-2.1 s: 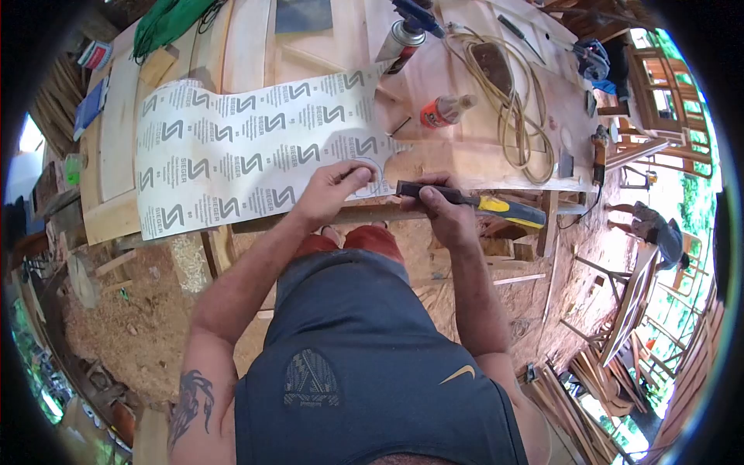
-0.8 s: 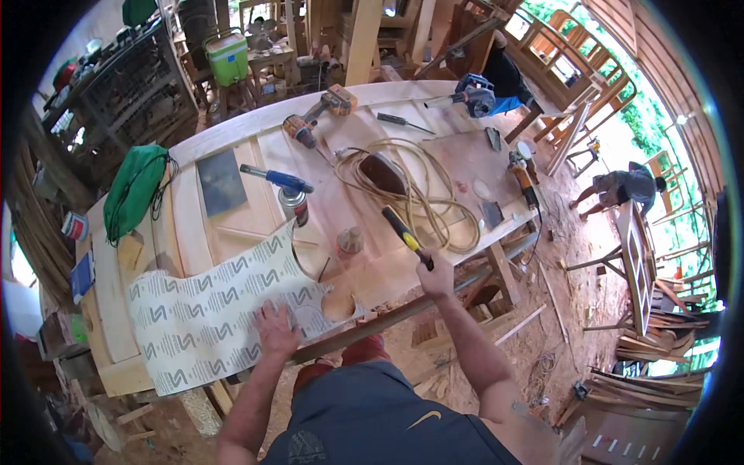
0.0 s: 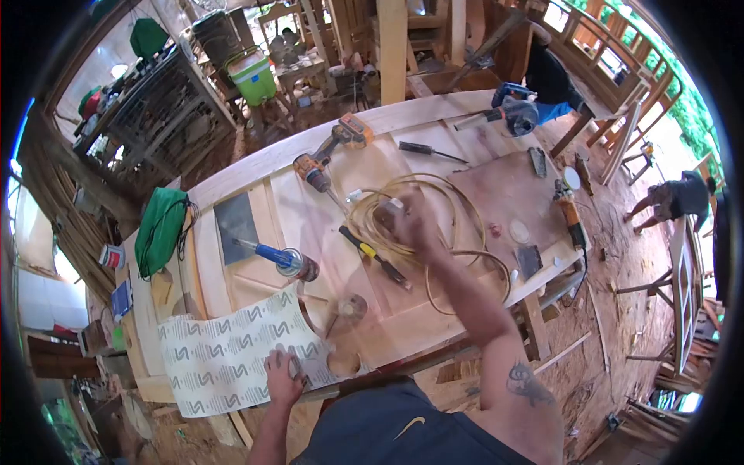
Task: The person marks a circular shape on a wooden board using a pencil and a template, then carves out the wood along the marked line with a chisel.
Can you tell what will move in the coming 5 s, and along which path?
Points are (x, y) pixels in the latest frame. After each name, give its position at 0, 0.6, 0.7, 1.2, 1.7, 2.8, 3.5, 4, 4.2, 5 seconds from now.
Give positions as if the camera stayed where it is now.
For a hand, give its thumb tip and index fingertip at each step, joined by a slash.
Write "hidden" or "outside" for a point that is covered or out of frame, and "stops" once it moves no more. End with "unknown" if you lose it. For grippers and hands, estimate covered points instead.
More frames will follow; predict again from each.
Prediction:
narrow chisel with dark wooden handle: (431, 151) (431, 161) (433, 155) (447, 298) (362, 399) (375, 388) (355, 397) (349, 404) stops
left hand: (301, 376)/(292, 356) (301, 374)/(288, 354) (301, 375)/(288, 354) (278, 360)/(274, 349) (311, 410)/(335, 409) (306, 379)/(291, 355) (309, 387)/(296, 358) stops
right hand: (401, 210)/(402, 201) (434, 162)/(437, 156) (432, 157)/(434, 153) (431, 300)/(414, 286) (338, 417)/(318, 401) (336, 381)/(337, 375) (327, 381)/(326, 377) stops

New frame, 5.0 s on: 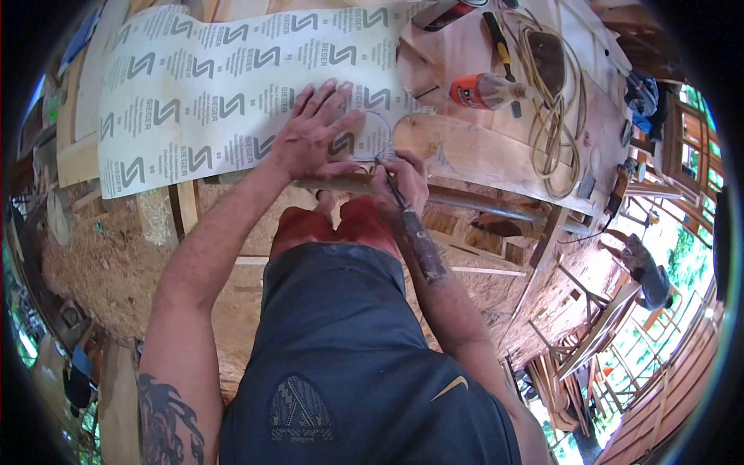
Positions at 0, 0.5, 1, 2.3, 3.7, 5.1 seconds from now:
narrow chisel with dark wooden handle: (408, 214) (409, 213) (461, 159) (457, 130) stops
right hand: (382, 170)/(388, 165) (381, 168)/(388, 162) (404, 138)/(407, 136) (400, 134)/(399, 130) stops

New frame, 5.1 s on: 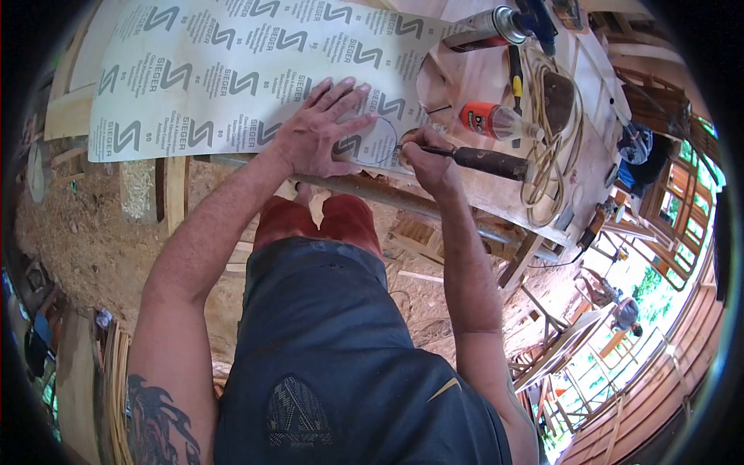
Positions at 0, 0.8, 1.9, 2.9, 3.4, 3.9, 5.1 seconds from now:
narrow chisel with dark wooden handle: (459, 155) (464, 170) (434, 182) (488, 201) (476, 151) (473, 146) (463, 155)
left hand: (355, 165)/(376, 115) (356, 164)/(374, 116) (369, 174)/(379, 121) (352, 137)/(374, 114) (354, 139)/(375, 115) (354, 138)/(375, 114) (370, 130)/(389, 120)
right hand: (405, 145)/(407, 147) (407, 152)/(408, 150) (433, 198)/(428, 188) (478, 192)/(457, 206) (465, 140)/(445, 156) (465, 137)/(443, 153) (463, 149)/(433, 150)

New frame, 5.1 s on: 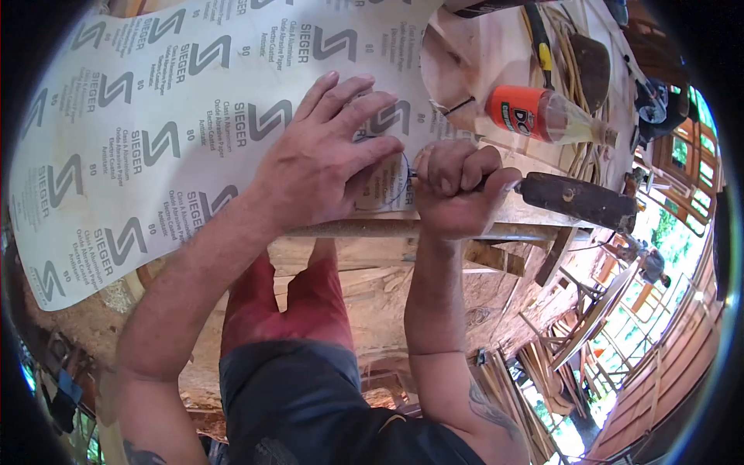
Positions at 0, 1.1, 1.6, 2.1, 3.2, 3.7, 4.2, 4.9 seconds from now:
right hand: (520, 179)/(470, 182) (515, 171)/(466, 172) (515, 168)/(468, 167) (515, 166)/(467, 167) (497, 158)/(461, 179) (496, 159)/(462, 177) (495, 158)/(460, 178) (498, 169)/(459, 181)

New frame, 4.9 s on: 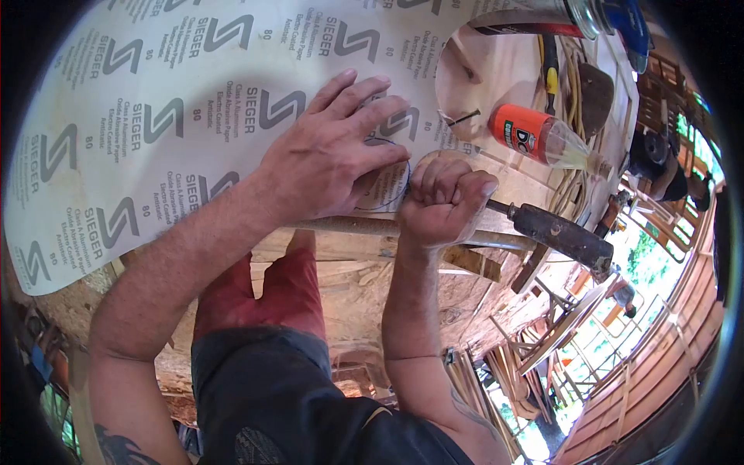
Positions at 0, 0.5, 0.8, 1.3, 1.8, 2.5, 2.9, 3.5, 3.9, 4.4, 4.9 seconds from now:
narrow chisel with dark wooden handle: (511, 213) (511, 216) (511, 220) (508, 224) (506, 270) (461, 281) (461, 283) (486, 285) (550, 348) (534, 345) (532, 360)
large sandpaper sheet with printed white back: (221, 105) (221, 105) (221, 105) (221, 105) (221, 105) (221, 105) (221, 105) (221, 105) (139, 95) (95, 119) (169, 149)
right hand: (498, 186)/(459, 192) (496, 190)/(458, 197) (497, 191)/(458, 198) (497, 193)/(454, 202) (509, 250)/(478, 217) (424, 233)/(437, 227) (411, 241)/(416, 225) (473, 228)/(473, 215) (559, 305)/(563, 297) (534, 313)/(536, 305) (518, 331)/(528, 312)

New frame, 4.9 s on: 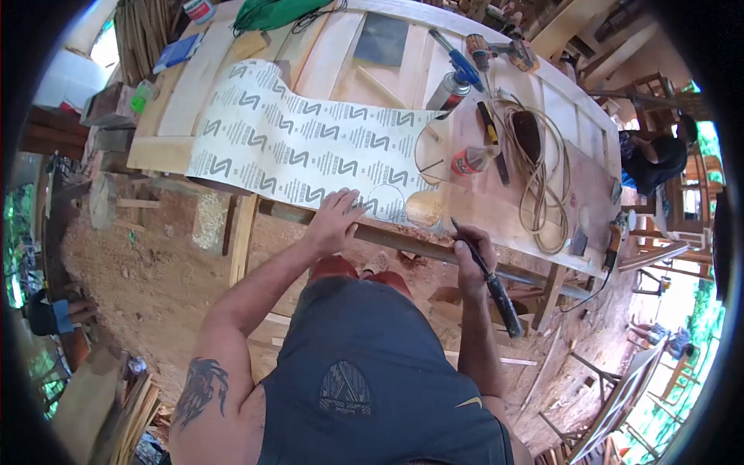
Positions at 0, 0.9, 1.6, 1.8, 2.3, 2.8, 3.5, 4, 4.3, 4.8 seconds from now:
narrow chisel with dark wooden handle: (489, 277) (448, 205) (488, 190) (489, 179) (471, 188) (453, 205) (447, 210) stops
left hand: (354, 226)/(363, 210) (383, 215)/(387, 201) (416, 221)/(413, 211) (413, 222)/(411, 218) (373, 205)/(367, 189) (393, 220)/(390, 187) (393, 223)/(396, 204) (396, 217)/(397, 200) (396, 215)/(396, 200) (397, 203)/(393, 186)
right hand: (461, 242)/(463, 228) (405, 210)/(400, 202) (436, 212)/(426, 208) (442, 204)/(429, 206) (428, 190)/(423, 188) (416, 203)/(413, 200) (413, 204)/(411, 201) stops

